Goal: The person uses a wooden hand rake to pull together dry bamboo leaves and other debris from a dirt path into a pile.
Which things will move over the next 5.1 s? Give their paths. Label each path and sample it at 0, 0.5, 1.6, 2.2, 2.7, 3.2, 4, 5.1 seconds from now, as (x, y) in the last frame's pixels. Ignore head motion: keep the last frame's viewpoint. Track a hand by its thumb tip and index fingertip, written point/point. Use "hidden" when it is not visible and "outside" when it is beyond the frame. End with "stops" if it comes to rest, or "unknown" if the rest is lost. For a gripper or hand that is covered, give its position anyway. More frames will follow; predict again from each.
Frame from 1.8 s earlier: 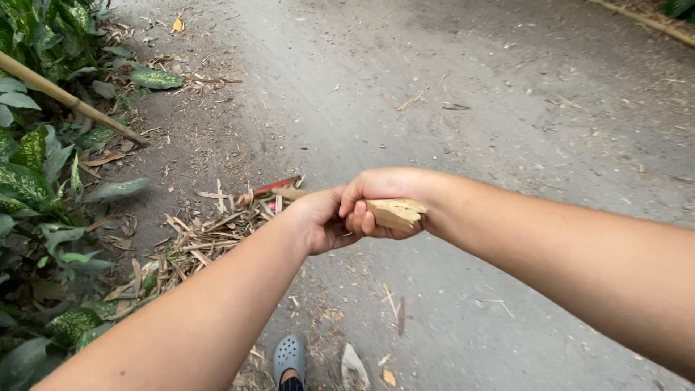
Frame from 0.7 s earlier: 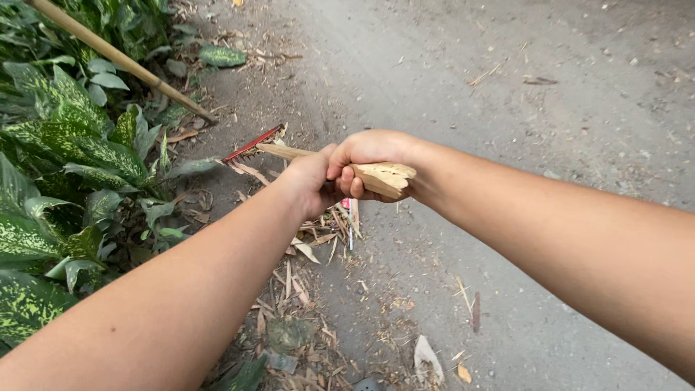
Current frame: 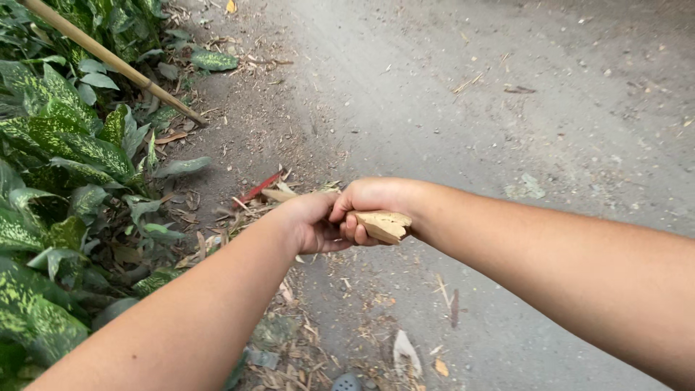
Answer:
wooden-handled rake with red head: (278, 195) (301, 272) (302, 170) (310, 185) (342, 257) (368, 297) (325, 171) (372, 273)
pile of dry bamboo leaves and debris: (244, 220) (244, 300) (299, 275) (271, 206) (254, 322) (259, 381) (259, 381) (273, 331)
left hand: (346, 198)/(356, 212) (387, 263)/(399, 279) (358, 176)/(366, 184) (367, 192)/(377, 208) (421, 243)/(436, 260) (478, 255)/(482, 269) (384, 178)/(391, 184) (453, 259)/(467, 272)
right hand: (332, 219)/(342, 220) (382, 300)/(396, 303) (349, 193)/(359, 195) (360, 210)/(367, 211) (410, 289)/(427, 288) (478, 319)/(497, 324) (366, 191)/(373, 192) (436, 310)/(453, 313)

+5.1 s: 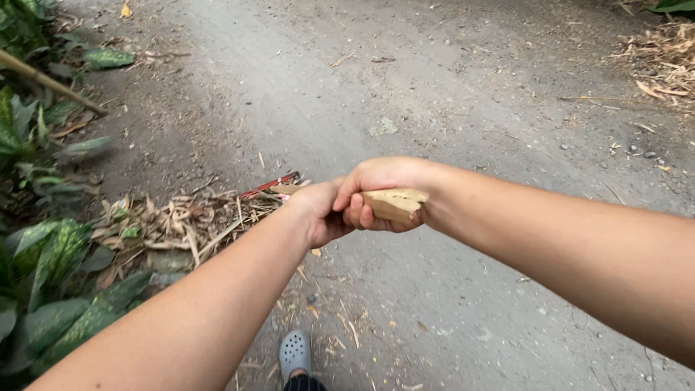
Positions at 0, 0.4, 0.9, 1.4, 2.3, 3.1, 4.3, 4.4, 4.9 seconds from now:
wooden-handled rake with red head: (287, 190) (297, 215) (252, 163) (220, 160) (242, 211) (252, 290) (173, 151) (179, 165) (204, 189)
pile of dry bamboo leaves and debris: (195, 223) (202, 268) (202, 268) (172, 176) (202, 228) (184, 342) (254, 237) (254, 237) (255, 260)
left hand: (356, 179)/(368, 188) (365, 197)/(372, 209) (310, 161)/(313, 171) (264, 165)/(276, 170) (309, 207)/(321, 220) (346, 242)/(354, 247) (221, 154)/(232, 158) (219, 174)/(235, 180) (253, 193)/(265, 206)
right hand: (337, 206)/(349, 205) (358, 239)/(377, 236) (299, 190)/(308, 189) (256, 177)/(260, 175) (302, 235)/(310, 232) (345, 293)/(359, 288) (205, 172)/(207, 170) (211, 185)/(215, 184) (250, 216)/(255, 215)

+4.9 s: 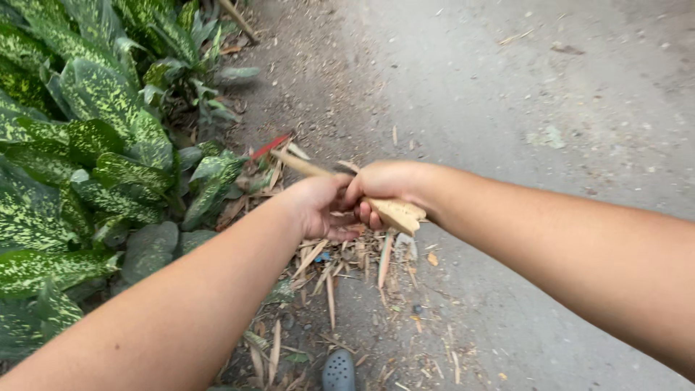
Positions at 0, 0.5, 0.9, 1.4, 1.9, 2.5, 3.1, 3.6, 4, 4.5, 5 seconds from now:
wooden-handled rake with red head: (304, 166) (296, 304) (311, 285) (302, 147) (292, 183) (301, 285) (304, 337) (281, 192) (280, 180) (294, 221) (311, 355)
pile of dry bamboo leaves and debris: (342, 252) (258, 347) (353, 241) (353, 241) (339, 253) (307, 202) (356, 242) (356, 242) (356, 242) (343, 257) (298, 227)
left hand: (352, 178)/(361, 194) (408, 246)/(428, 268) (410, 235)/(431, 258) (350, 148)/(356, 161) (349, 194)/(367, 203) (405, 256)/(426, 273) (434, 260)/(461, 276) (348, 174)/(357, 190) (329, 183)/(340, 195) (375, 215)/(386, 233) (436, 278)/(454, 296)
right hand: (344, 204)/(350, 204) (392, 329)/(415, 325) (416, 318)/(432, 321) (330, 180)/(336, 177) (341, 236)/(344, 230) (418, 331)/(424, 325) (449, 379)/(469, 382) (340, 221)/(342, 220) (325, 204)/(329, 208) (369, 239)/(376, 242) (433, 374)/(452, 375)

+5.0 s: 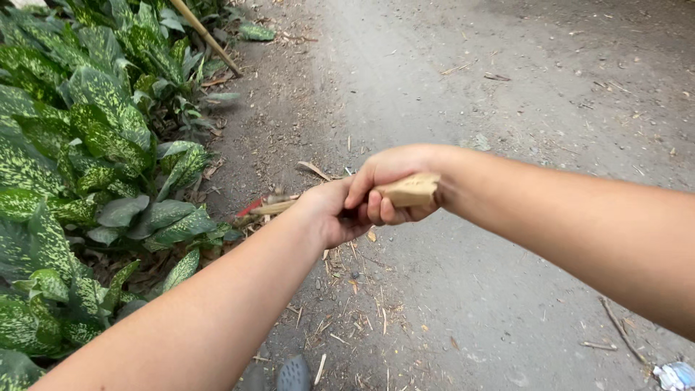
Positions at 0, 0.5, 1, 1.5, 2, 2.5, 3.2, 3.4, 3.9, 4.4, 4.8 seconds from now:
wooden-handled rake with red head: (276, 207) (285, 198) (297, 150) (302, 155) (313, 192) (325, 246) (335, 141) (335, 131) (336, 140) (355, 212) (363, 187)
pile of dry bamboo leaves and debris: (277, 201) (332, 236) (332, 236) (321, 230) (284, 204) (278, 243) (336, 218) (336, 218) (305, 167) (283, 227) (328, 222)
left hand: (363, 173)/(375, 184) (384, 162)/(394, 177) (346, 150)/(357, 160) (357, 155)/(362, 173) (385, 192)/(395, 212) (427, 198)/(440, 210) (399, 142)/(404, 152) (384, 139)/(393, 146) (394, 148)/(403, 162) (447, 188)/(458, 197) (455, 169)/(462, 181)
right hand: (350, 204)/(361, 204) (377, 197)/(391, 198) (332, 161)/(337, 164) (344, 166)/(350, 168) (369, 212)/(374, 214) (439, 250)/(454, 255) (382, 160)/(393, 156) (367, 141)/(374, 140) (380, 158)/(384, 160) (436, 213)/(442, 212) (441, 192)/(452, 195)

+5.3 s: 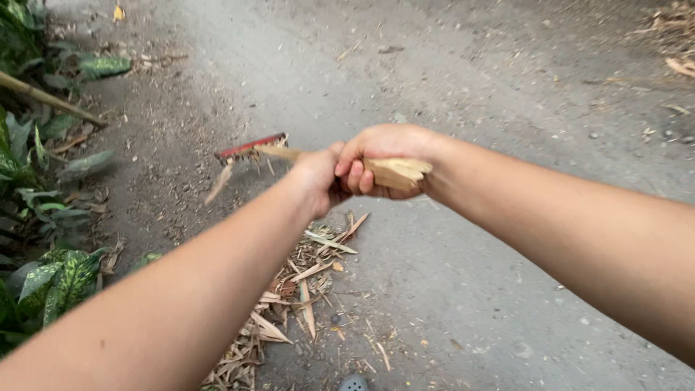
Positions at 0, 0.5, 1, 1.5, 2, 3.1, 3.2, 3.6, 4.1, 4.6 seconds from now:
wooden-handled rake with red head: (280, 152) (267, 149) (277, 170) (285, 221) (324, 300) (263, 182) (267, 187) (312, 226) (371, 300) (318, 198)
pile of dry bamboo leaves and debris: (299, 277) (299, 277) (299, 277) (224, 269) (252, 361) (288, 275) (288, 275) (232, 290) (276, 384) (317, 340)
left hand: (353, 145)/(355, 153) (324, 154)/(334, 159) (337, 175)/(348, 182) (360, 207)/(374, 215) (414, 240)/(426, 248) (351, 171)/(358, 178) (362, 175)/(368, 187) (405, 214)/(421, 224) (467, 241)/(480, 256) (388, 180)/(401, 184)
right hand: (339, 170)/(349, 167) (313, 171)/(320, 171) (326, 199)/(331, 196) (358, 247)/(366, 241) (435, 309)/(453, 302) (338, 189)/(349, 187) (348, 196)/(358, 196) (398, 250)/(410, 249) (489, 310)/(493, 307) (389, 218)/(397, 215)

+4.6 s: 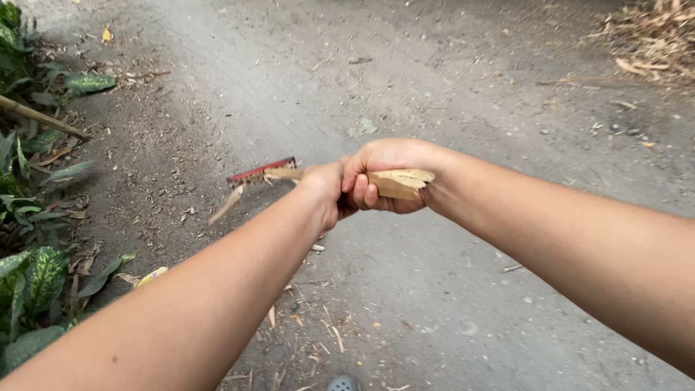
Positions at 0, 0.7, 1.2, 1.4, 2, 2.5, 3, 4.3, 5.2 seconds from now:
wooden-handled rake with red head: (285, 174) (265, 156) (299, 214) (316, 248) (359, 323) (251, 242) (205, 205) outside (193, 218)
pile of dry bamboo leaves and debris: (285, 291) (285, 291) (217, 271) (207, 301) (293, 272) (293, 272) (293, 272) outside (271, 292)
left hand: (349, 159)/(360, 162) (318, 161)/(325, 168) (362, 209)/(374, 221) (383, 231)/(397, 245) (432, 265)/(455, 263) (319, 216)/(325, 230) (255, 197)/(269, 209) (347, 311)/(361, 326) (239, 208)/(253, 218)
right hand: (344, 186)/(351, 183) (303, 179)/(310, 176) (355, 236)/(364, 235) (379, 267)/(394, 266) (455, 337)/(468, 335) (318, 267)/(331, 261) (250, 225)/(251, 223) outside (253, 225)/(257, 226)

